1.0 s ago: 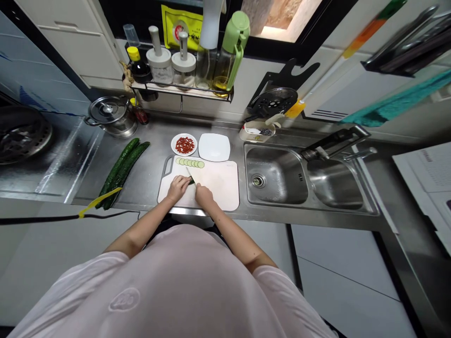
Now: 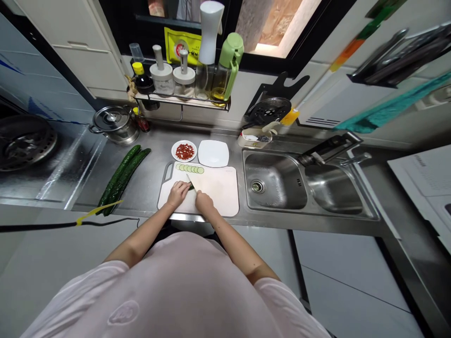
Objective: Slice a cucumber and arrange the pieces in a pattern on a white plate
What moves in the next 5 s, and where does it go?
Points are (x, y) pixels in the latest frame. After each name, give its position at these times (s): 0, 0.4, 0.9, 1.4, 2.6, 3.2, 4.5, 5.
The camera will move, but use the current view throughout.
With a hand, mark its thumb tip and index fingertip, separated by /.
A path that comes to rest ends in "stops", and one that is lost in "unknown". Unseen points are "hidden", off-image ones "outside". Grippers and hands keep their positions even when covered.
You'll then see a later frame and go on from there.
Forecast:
black-handled kitchen knife: (194, 187) (196, 191) (198, 195) (200, 197) (215, 193) (217, 197) stops
round cucumber slice: hidden hidden hidden hidden (209, 186) (210, 190) (204, 171) (204, 171)
left hand: (188, 188)/(192, 184) (188, 188)/(192, 184) (188, 188)/(192, 184) (188, 188)/(192, 184) (194, 182)/(194, 177) (211, 191)/(213, 185) (202, 168)/(205, 166) (203, 173)/(202, 169)
right hand: (201, 200)/(198, 197) (203, 203)/(201, 201) (204, 207)/(202, 205) (205, 206)/(204, 206) (221, 196)/(219, 189) (222, 200)/(219, 193) (222, 204)/(221, 199) (223, 204)/(222, 201)

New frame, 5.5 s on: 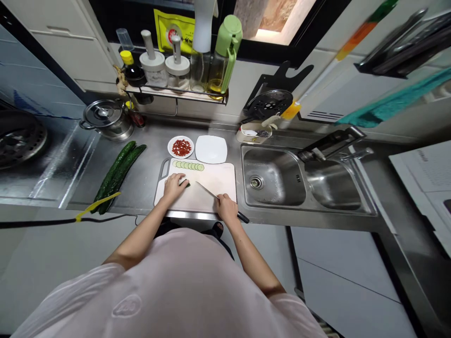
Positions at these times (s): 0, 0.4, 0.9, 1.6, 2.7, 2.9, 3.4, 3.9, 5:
black-handled kitchen knife: (213, 194) (213, 194) (213, 193) (213, 193) (218, 191) (218, 190) (218, 189) (218, 190) (201, 194)
short cucumber end piece: (183, 183) (184, 185) (173, 178) (152, 169) stops
round cucumber slice: (201, 167) (201, 167) (201, 167) (201, 167) (201, 167) (201, 167) (196, 172) (185, 178) (185, 180)
left hand: (187, 182)/(185, 176) (186, 190)/(185, 180) (176, 182)/(172, 174) (156, 172)/(151, 167) (198, 171)/(199, 165) (201, 168)/(202, 164) (194, 170)/(195, 167) (183, 179)/(181, 178) (181, 177)/(179, 176)
right hand: (217, 199)/(218, 199) (217, 198)/(219, 199) (217, 198)/(219, 198) (217, 198)/(219, 198) (221, 198)/(222, 198) (222, 198)/(223, 198) (222, 197)/(223, 197) (222, 197)/(223, 197) (211, 203)/(208, 200)

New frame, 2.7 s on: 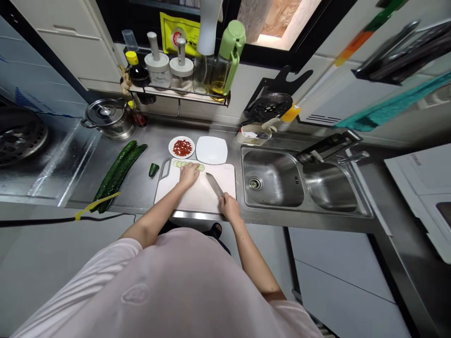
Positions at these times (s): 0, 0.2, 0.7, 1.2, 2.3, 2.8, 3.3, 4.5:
black-handled kitchen knife: (218, 191) (219, 190) (218, 189) (218, 190) (202, 194) (201, 194) (201, 194) (196, 188)
round cucumber slice: (202, 167) (201, 167) (196, 172) (185, 178) stops
left hand: (199, 171)/(200, 165) (201, 169)/(203, 164) (195, 170)/(196, 167) (183, 179)/(182, 177) stops
right hand: (222, 198)/(223, 198) (223, 198)/(223, 198) (223, 198)/(223, 197) (222, 197)/(223, 197) (211, 203)/(208, 200) (211, 203)/(208, 200) (211, 203)/(206, 198) (206, 197)/(201, 193)

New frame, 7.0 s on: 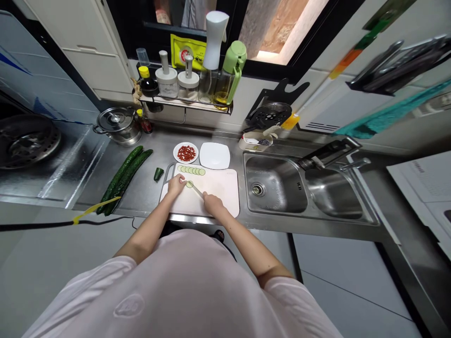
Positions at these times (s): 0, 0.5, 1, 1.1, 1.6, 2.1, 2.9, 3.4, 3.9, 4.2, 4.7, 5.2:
black-handled kitchen knife: (200, 193) (199, 192) (202, 196) (203, 196) (207, 200) (219, 193) stops
round cucumber slice: (190, 184) (189, 184) (189, 184) (189, 183) (189, 184) (190, 184) (189, 185) (182, 175) stops
left hand: (186, 182)/(184, 180) (186, 182)/(184, 180) (186, 182)/(184, 180) (186, 182)/(184, 180) (186, 183)/(185, 179) (189, 184)/(188, 182) (188, 183)/(187, 182) (181, 176)/(179, 174) (176, 176)/(176, 173) (177, 175)/(177, 173) (201, 173)/(203, 167) (200, 175)/(201, 171)
right hand: (208, 201)/(204, 198) (207, 200)/(203, 197) (211, 203)/(207, 201) (211, 205)/(208, 202) (213, 207)/(213, 204) (221, 202)/(222, 198) stops

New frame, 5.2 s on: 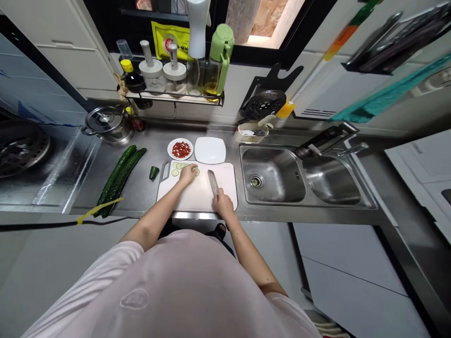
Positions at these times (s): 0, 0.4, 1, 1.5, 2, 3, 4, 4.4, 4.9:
black-handled kitchen knife: (214, 188) (213, 188) (203, 196) (202, 196) (202, 196) (198, 191) (202, 195) (198, 191) (198, 190)
round cucumber slice: (197, 172) (190, 179) stops
left hand: (196, 171)/(197, 167) (189, 178)/(187, 179) (186, 180)/(184, 181) stops
right hand: (217, 196)/(219, 193) (217, 197)/(218, 193) (210, 205)/(208, 201) (210, 207)/(208, 202) (211, 207)/(207, 201) (208, 200)/(203, 195) (211, 206)/(208, 201) (207, 200)/(203, 196) (207, 199)/(203, 195)

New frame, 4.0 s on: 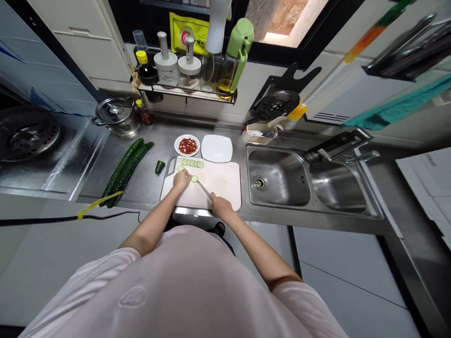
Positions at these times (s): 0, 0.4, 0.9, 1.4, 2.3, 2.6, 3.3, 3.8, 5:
black-handled kitchen knife: (207, 192) (203, 189) (203, 187) (207, 193) (203, 188) (205, 190) (207, 193) (221, 186) (221, 188)
round cucumber slice: (194, 178) (194, 178) (194, 178) (194, 179) (194, 179) (194, 178) (194, 178) (195, 178) (181, 171)
left hand: (191, 176)/(189, 176) (191, 176)/(189, 176) (191, 175)/(189, 176) (191, 175)/(188, 176) (191, 175)/(188, 176) (191, 175)/(188, 176) (191, 175)/(189, 176) (193, 178)/(191, 174) (179, 171)/(177, 169)
right hand: (216, 204)/(213, 199) (212, 198)/(208, 193) (212, 197)/(208, 192) (216, 204)/(212, 199) (212, 197)/(208, 192) (213, 199)/(209, 195) (216, 205)/(212, 199) (223, 198)/(224, 192) (224, 198)/(225, 198)

